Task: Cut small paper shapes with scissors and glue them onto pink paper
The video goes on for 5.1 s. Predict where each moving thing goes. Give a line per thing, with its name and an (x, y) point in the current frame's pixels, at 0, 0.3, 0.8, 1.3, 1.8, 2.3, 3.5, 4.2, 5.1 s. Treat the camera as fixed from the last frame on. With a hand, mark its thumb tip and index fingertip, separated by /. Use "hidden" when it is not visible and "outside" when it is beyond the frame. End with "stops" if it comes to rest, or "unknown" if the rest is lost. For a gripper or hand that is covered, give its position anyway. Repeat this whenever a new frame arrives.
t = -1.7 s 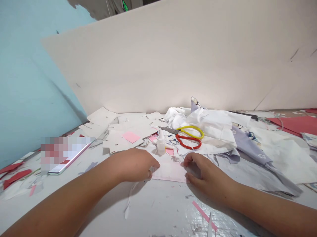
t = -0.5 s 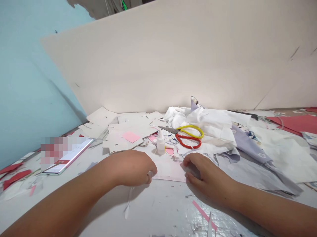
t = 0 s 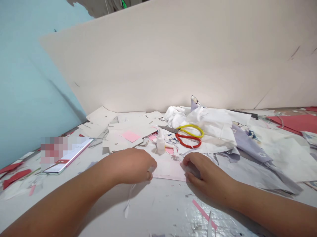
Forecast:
left hand: (148, 175)/(147, 177) (150, 177)/(148, 176) (150, 177)/(148, 175) (158, 184)/(156, 182) (158, 189)/(161, 185) (154, 189)/(154, 185) (158, 197)/(151, 188) (159, 185)/(153, 183) (158, 195)/(149, 189)
right hand: (191, 172)/(186, 168) (190, 173)/(184, 175) (192, 174)/(186, 181) (192, 176)/(178, 174) (191, 178)/(177, 180) (192, 177)/(177, 179) (199, 166)/(189, 166) (192, 178)/(185, 185) (193, 180)/(187, 187)

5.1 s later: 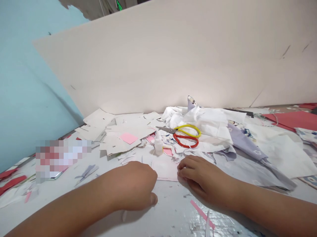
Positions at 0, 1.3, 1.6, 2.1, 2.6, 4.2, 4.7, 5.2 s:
red and yellow scissors: (178, 133) (207, 129) (203, 132) (208, 133) (224, 118) (231, 114) (236, 111) (242, 107)
large white cloth: (203, 126) (203, 126) (191, 128) (198, 127) (208, 126) (217, 131) (223, 132) (224, 132)
left hand: (155, 197)/(146, 191) (163, 161)/(160, 169) (174, 173)/(182, 168) (187, 154)/(187, 148) (204, 131)/(197, 115) (217, 113)/(215, 116) (222, 135)/(222, 129) (216, 131)/(213, 135)
right hand: (190, 180)/(185, 187) (212, 142)/(214, 142) (198, 149)/(203, 143) (204, 143)/(211, 141) (216, 131)/(224, 131) (216, 130)/(229, 126) unknown

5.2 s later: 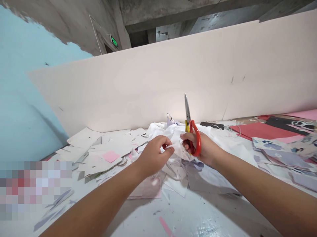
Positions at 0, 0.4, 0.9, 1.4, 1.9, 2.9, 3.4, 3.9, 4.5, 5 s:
red and yellow scissors: (190, 127) (193, 123) (189, 128) (181, 138) (172, 152) (180, 178) hidden hidden (179, 194) (178, 194)
large white cloth: (177, 147) (176, 144) (172, 145) (165, 146) (159, 148) (161, 144) (157, 147) (160, 145) stops
left hand: (172, 147)/(171, 150) (164, 148)/(163, 148) (161, 149)/(160, 149) (161, 160)/(156, 160) (144, 172)/(146, 165) (138, 171)/(142, 163) (140, 170)/(139, 170) (139, 169)/(139, 169) (140, 171)/(140, 173) (140, 172)/(141, 174)
right hand: (180, 136)/(185, 140) (180, 141)/(185, 136) (175, 143)/(184, 142) (168, 146)/(176, 146) (166, 159)/(175, 167) (173, 190)/(186, 196) unknown

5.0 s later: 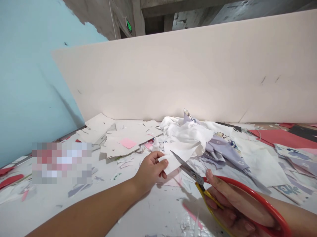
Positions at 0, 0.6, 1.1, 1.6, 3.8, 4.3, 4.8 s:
red and yellow scissors: (208, 186) (207, 185) (204, 182) (204, 184) hidden (196, 178) (200, 174)
right hand: (207, 170)/(217, 208) (202, 173)/(212, 208) (202, 166)/(213, 207) (199, 174)/(210, 208) unknown

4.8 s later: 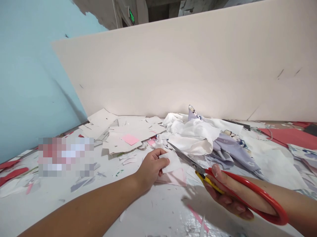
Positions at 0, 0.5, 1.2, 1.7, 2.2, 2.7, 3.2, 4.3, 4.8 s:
red and yellow scissors: (208, 175) (210, 168) (208, 166) (206, 166) (203, 165) (203, 164) (202, 164) (200, 148) (202, 147)
large white cloth: (191, 134) (191, 134) (192, 134) (192, 134) (191, 133) (192, 134) (198, 131) stops
small white cut piece: (172, 161) (170, 158) (164, 150) (160, 147) (158, 148) (158, 147) (158, 147) (178, 167) (179, 169)
left hand: (168, 161)/(166, 161) (167, 153)/(165, 155) (167, 148)/(166, 152) (163, 148)/(157, 148) (164, 150)/(159, 149) (164, 150)/(158, 153) (163, 150)/(156, 151) (174, 164)/(171, 167) (177, 172)/(168, 175)
right hand: (206, 165)/(216, 196) (205, 172)/(222, 181) (203, 170)/(216, 180) (204, 164)/(213, 181) (200, 166)/(213, 180) (198, 163)/(213, 178) (195, 166)/(212, 177) (194, 145)/(188, 156) (195, 143)/(194, 154)

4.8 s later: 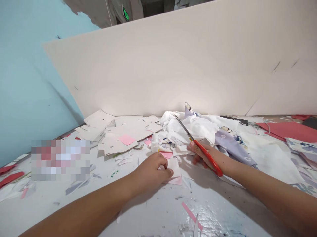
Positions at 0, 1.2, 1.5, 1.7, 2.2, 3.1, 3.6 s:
red and yellow scissors: (197, 144) (196, 149) (203, 144) (202, 157) (207, 158) (204, 154) (203, 151)
small white cut piece: (172, 168) (173, 172) (178, 167) (181, 172) (181, 161) (175, 114) (180, 123)
left hand: (171, 170)/(162, 174) (168, 174)/(162, 174) (177, 170)/(163, 172) (181, 173)/(164, 174) (187, 167)/(184, 170) (175, 117)/(173, 122) (180, 124)/(178, 131)
right hand: (189, 141)/(189, 152) (186, 151)/(191, 155) (191, 146)/(193, 153) (186, 167)/(196, 166) (188, 163)/(197, 164) unknown

